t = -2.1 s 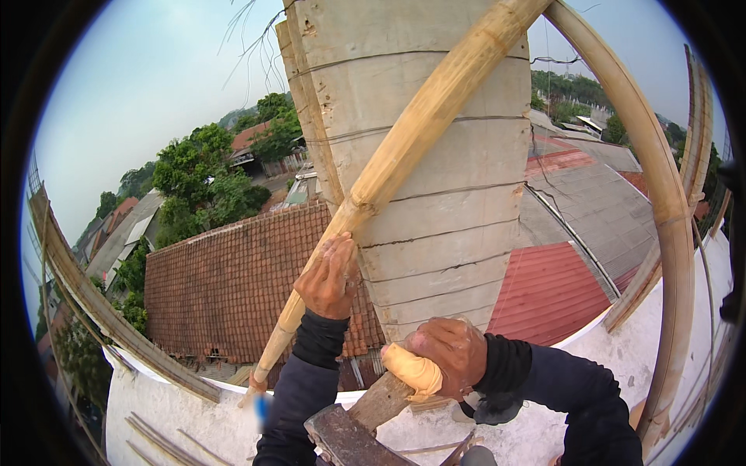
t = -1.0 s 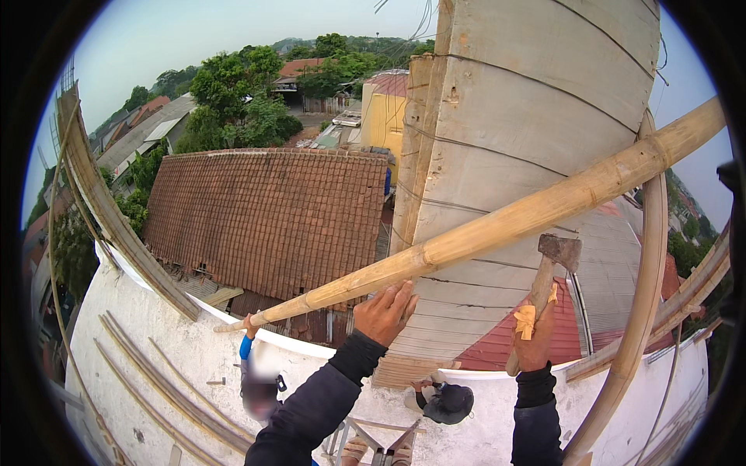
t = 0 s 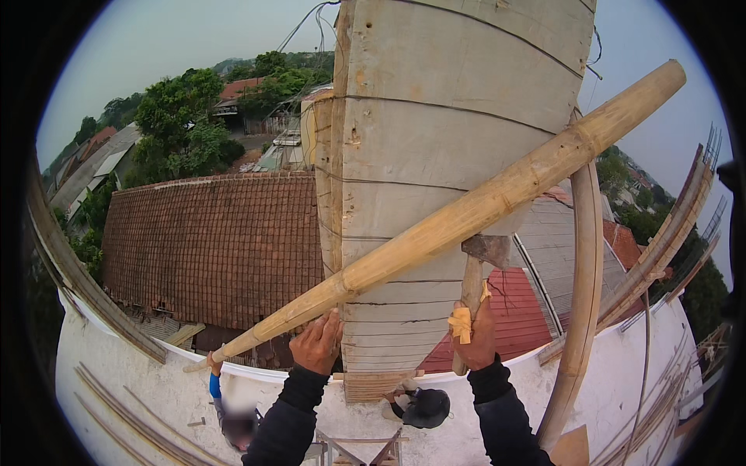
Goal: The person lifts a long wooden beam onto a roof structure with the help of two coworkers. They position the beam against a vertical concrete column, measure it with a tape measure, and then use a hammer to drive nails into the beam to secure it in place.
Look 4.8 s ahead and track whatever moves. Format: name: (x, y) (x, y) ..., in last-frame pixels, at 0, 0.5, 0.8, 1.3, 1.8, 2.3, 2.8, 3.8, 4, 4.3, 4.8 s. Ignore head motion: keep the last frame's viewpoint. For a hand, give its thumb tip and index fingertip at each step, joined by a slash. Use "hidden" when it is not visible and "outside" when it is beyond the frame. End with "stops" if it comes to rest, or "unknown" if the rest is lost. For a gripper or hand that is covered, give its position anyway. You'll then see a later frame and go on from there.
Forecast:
hatchet with wooden handle: (474, 280) (470, 254) (467, 235) (465, 226) (474, 216) (474, 219) (472, 222) (479, 218) (478, 215) (474, 214) (473, 213)
long bamboo pole: (346, 284) (318, 266) (307, 257) (300, 256) (291, 259) (298, 253) (298, 255) (280, 268) (282, 264) (289, 266) (285, 270)
metal nail: hidden hidden hidden hidden hidden hidden (281, 305) (336, 257) (348, 240) (337, 248) (336, 230)
left hand: (339, 324)/(336, 309) (312, 309)/(307, 292) (300, 300)/(295, 286) (296, 295)/(291, 285) (293, 292)/(285, 281) (288, 292)/(287, 285) (287, 296)/(287, 287) (349, 242)/(339, 232) (356, 230)/(347, 221) (353, 233)/(346, 226) (353, 224)/(346, 214)
right hand: (453, 312)/(467, 303) (451, 292)/(465, 279) (448, 279)/(459, 268) (454, 272)/(464, 258) (468, 252)/(464, 233) (465, 258)/(467, 252) (460, 270)/(469, 257) (460, 266)/(473, 257) (460, 265)/(473, 253) stops

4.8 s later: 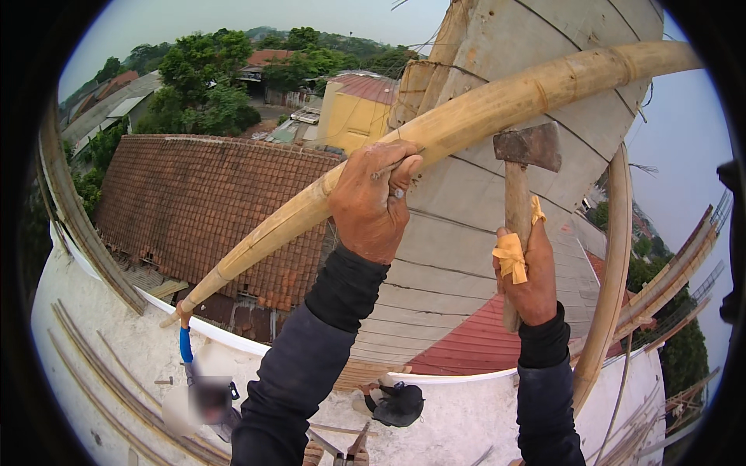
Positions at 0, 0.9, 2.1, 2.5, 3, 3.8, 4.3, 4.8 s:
hatchet with wooden handle: (518, 189) (519, 216) (538, 245) (637, 358) (499, 220) (512, 170) (516, 181) (535, 291)
long bamboo pole: (324, 196) (323, 193) (330, 190) (329, 190) (329, 191) (336, 185) (341, 188) (342, 188)
metal nail: (388, 168) (446, 164) (463, 154) (463, 156) (448, 161) (438, 158) stops
left hand: (414, 160)/(408, 149) (430, 164)/(434, 147) (443, 162)/(445, 145) (441, 163)/(443, 145) (442, 163)/(444, 145) (367, 192)/(334, 147) (361, 197)/(349, 163) (368, 197)/(350, 170)
right hand: (498, 236)/(511, 228) (493, 275)/(514, 245) (502, 299)/(530, 273) (534, 313)/(561, 271) (491, 258)/(512, 259) (496, 212)/(520, 201) (496, 220)/(517, 216) (515, 281)/(498, 271)

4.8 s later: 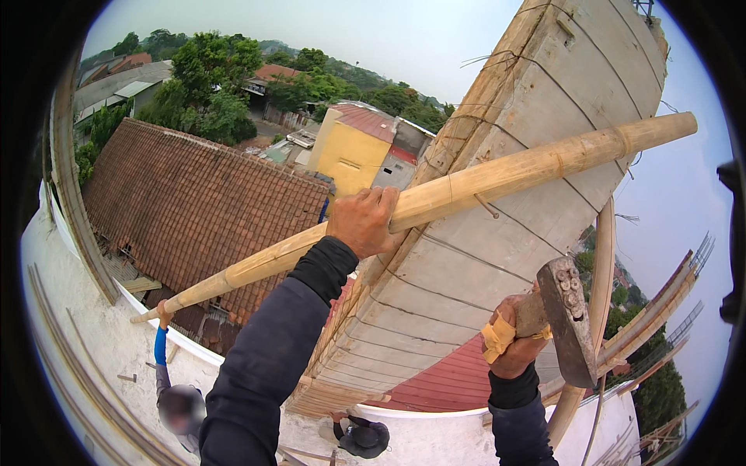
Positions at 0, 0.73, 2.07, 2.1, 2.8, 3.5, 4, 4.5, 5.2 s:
hatchet with wooden handle: (544, 312) (516, 258) (509, 249) (511, 249) (619, 391) (550, 260) (620, 377) (547, 301) (578, 377)
right hand: (530, 303)/(514, 297) (495, 285)/(508, 284) (491, 277)/(507, 264) (491, 278)/(507, 267) (549, 322)/(546, 306) (521, 290)/(530, 280) (548, 314)/(560, 296) (516, 315)/(528, 290) (506, 295)/(519, 284)

